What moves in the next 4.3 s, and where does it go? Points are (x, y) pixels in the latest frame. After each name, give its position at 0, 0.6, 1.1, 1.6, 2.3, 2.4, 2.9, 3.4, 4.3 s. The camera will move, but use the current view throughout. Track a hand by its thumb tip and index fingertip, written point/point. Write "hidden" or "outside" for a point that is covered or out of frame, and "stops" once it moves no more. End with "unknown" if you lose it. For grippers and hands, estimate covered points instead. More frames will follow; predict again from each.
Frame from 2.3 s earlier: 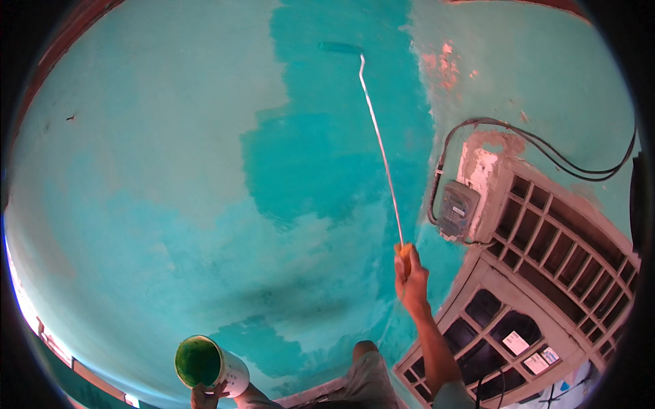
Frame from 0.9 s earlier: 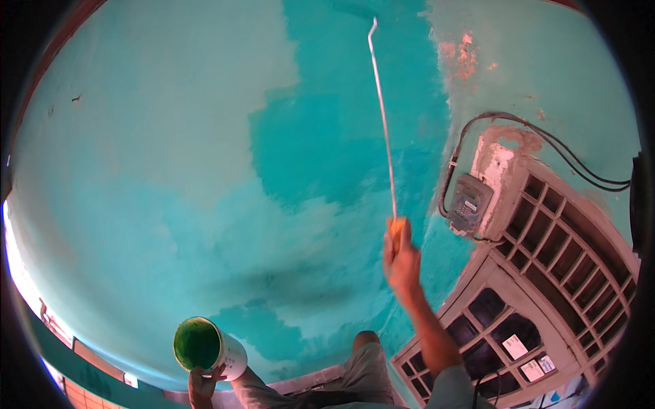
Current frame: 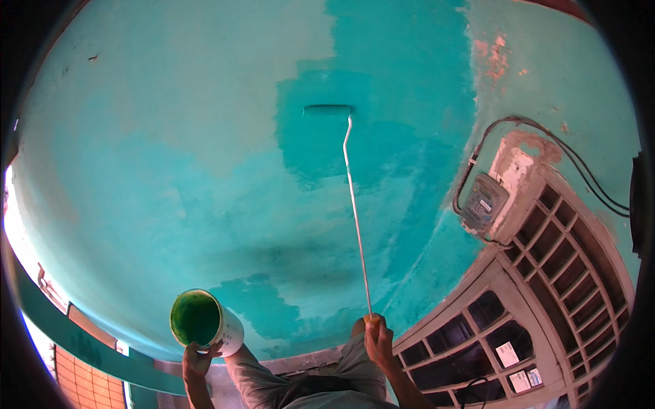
long-handled paint roller: (356, 215) (353, 191) (336, 181) (337, 161) (358, 30) (349, 67) (343, 62) (343, 40) (324, 64)
left hand: (217, 347)/(212, 344) (213, 344)/(210, 344) (219, 346)/(211, 341) (219, 346)/(208, 346) (211, 347)/(208, 334) stops
right hand: (368, 324)/(370, 317) (361, 299)/(368, 290) (339, 287)/(346, 278) (336, 275)/(342, 268) (362, 131)/(364, 135) (353, 166)/(356, 166) (345, 157)/(350, 157) (346, 134)/(352, 139) (328, 163)/(333, 163)

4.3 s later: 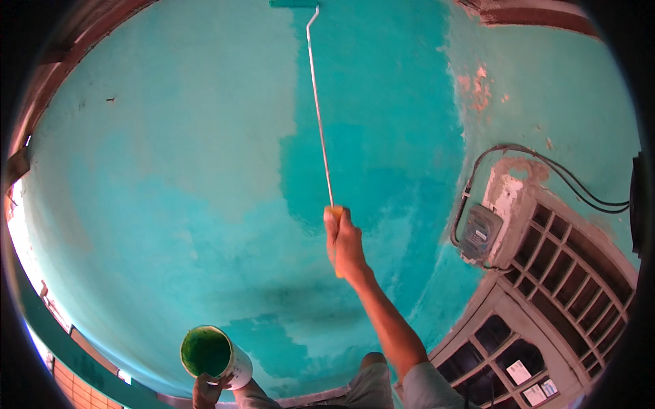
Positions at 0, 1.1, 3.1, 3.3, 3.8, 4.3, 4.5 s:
long-handled paint roller: (320, 123) (322, 95) (345, 276) (334, 260) (354, 296) (310, 274) (305, 241)
left hand: (217, 377)/(215, 366) (222, 379)/(216, 367) (220, 381)/(214, 377) (216, 382)/(211, 376) (196, 377)/(203, 373) (206, 381)/(204, 372) (208, 379)/(207, 373)
right hand: (328, 212)/(333, 212) (331, 182)/(335, 188) (368, 367)/(375, 359) (357, 352)/(365, 340) (379, 376)/(385, 368) (324, 362)/(332, 351) (318, 342)/(326, 332)

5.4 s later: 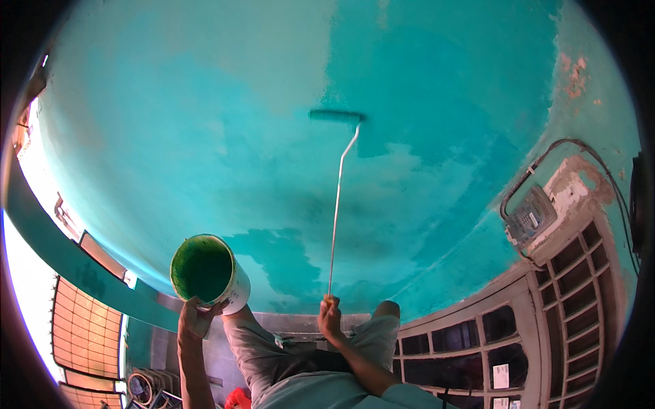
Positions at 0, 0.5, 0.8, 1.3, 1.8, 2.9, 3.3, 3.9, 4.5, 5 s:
long-handled paint roller: (337, 213) (334, 214) (335, 156) (341, 114) (322, 242) (289, 245) (301, 249) (305, 272) (301, 285) (300, 166)
left hand: (200, 297)/(208, 289) (203, 301)/(207, 289) (202, 302)/(207, 288) (209, 300)/(212, 285) (210, 300)/(208, 282) (212, 304)/(211, 292) (209, 301)/(207, 289) (204, 300)/(209, 288) (202, 296)/(208, 287) (220, 302)/(210, 302)
right hand: (324, 300)/(331, 295) (325, 298)/(330, 292) (322, 259)/(329, 253) (350, 247)/(357, 239) (428, 270)/(440, 264) (361, 228)/(370, 199) (407, 240)/(408, 214) (419, 293)/(421, 281) (398, 329)/(403, 321) (374, 297)/(375, 292)

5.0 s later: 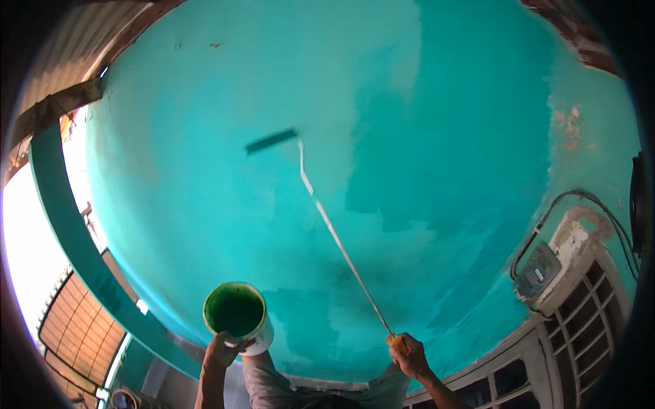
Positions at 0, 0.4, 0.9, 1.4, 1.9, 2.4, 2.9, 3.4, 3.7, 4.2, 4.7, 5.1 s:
long-handled paint roller: (335, 235) (414, 123) (420, 97) (413, 104) (386, 230) (387, 209) (406, 238) (411, 204) (423, 137) (411, 116) (397, 139) (404, 81)
left hand: (245, 342)/(236, 341) (245, 346)/(231, 338) (240, 341)/(233, 339) (244, 346)/(233, 340) (231, 339)/(233, 335) (228, 338)/(234, 332) (232, 339)/(235, 332) (236, 342)/(238, 333) (243, 347)/(239, 339) (240, 345)/(233, 334) (244, 349)/(230, 341) (236, 341)/(233, 330)
right hand: (390, 346)/(391, 343) (415, 235)/(410, 240) (408, 190)/(407, 195) (400, 201)/(399, 204) (365, 330)/(368, 324) (369, 312)/(372, 306) (386, 342)/(387, 335) (393, 303)/(391, 299) (413, 239)/(407, 242) (402, 215)/(400, 217) (380, 239)/(376, 234) (392, 174)/(388, 179)

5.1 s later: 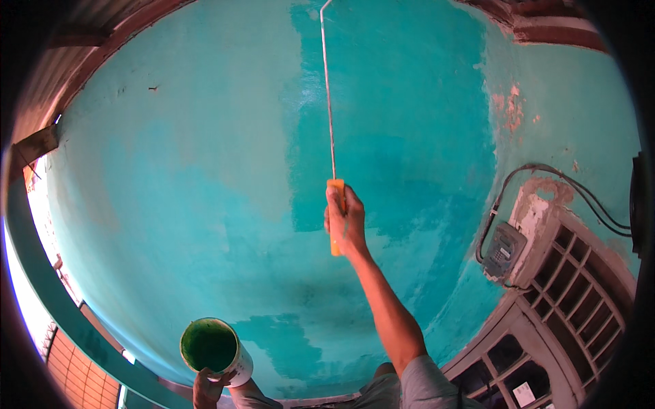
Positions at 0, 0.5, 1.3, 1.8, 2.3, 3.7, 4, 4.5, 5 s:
long-handled paint roller: (329, 100) (328, 107) (315, 124) (324, 124) (323, 101) (290, 120) (295, 233) (284, 194) (302, 299)
left hand: (221, 373)/(216, 363) (224, 371)/(220, 363) (223, 372)/(217, 363) (227, 374)/(217, 372) (224, 374)/(216, 373) (208, 373)/(210, 363) (211, 376)/(209, 366) (202, 371)/(208, 364) (203, 377)/(208, 368)
right hand: (328, 192)/(326, 197) (325, 195)/(322, 206) (320, 217)/(319, 216) (333, 214)/(330, 218) (334, 190)/(333, 195) (289, 210)/(293, 215) (298, 331)/(302, 325) (288, 289)/(292, 287) (308, 370)/(315, 372)

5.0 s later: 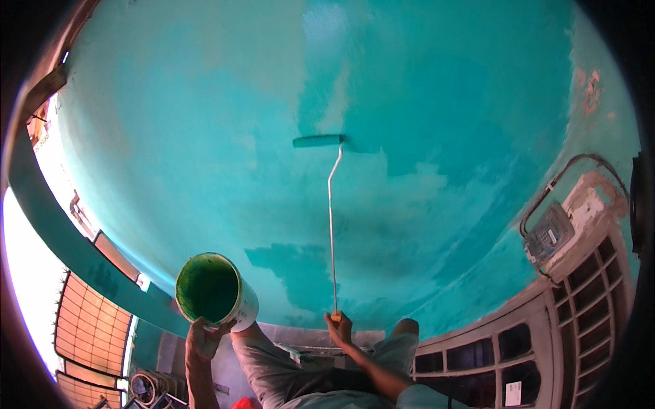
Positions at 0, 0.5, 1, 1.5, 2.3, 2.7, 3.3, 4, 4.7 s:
long-handled paint roller: (332, 230) (326, 211) (331, 239) (331, 219) (345, 103) (353, 189) (400, 137) (383, 49) (339, 32)
right hand: (324, 313)/(331, 315) (308, 297)/(315, 307) (314, 316)/(320, 323) (307, 301)/(313, 310) (309, 213)/(318, 226) (330, 301)/(336, 302) (379, 259)/(385, 255) (380, 162)/(379, 167) (324, 145)/(331, 149)

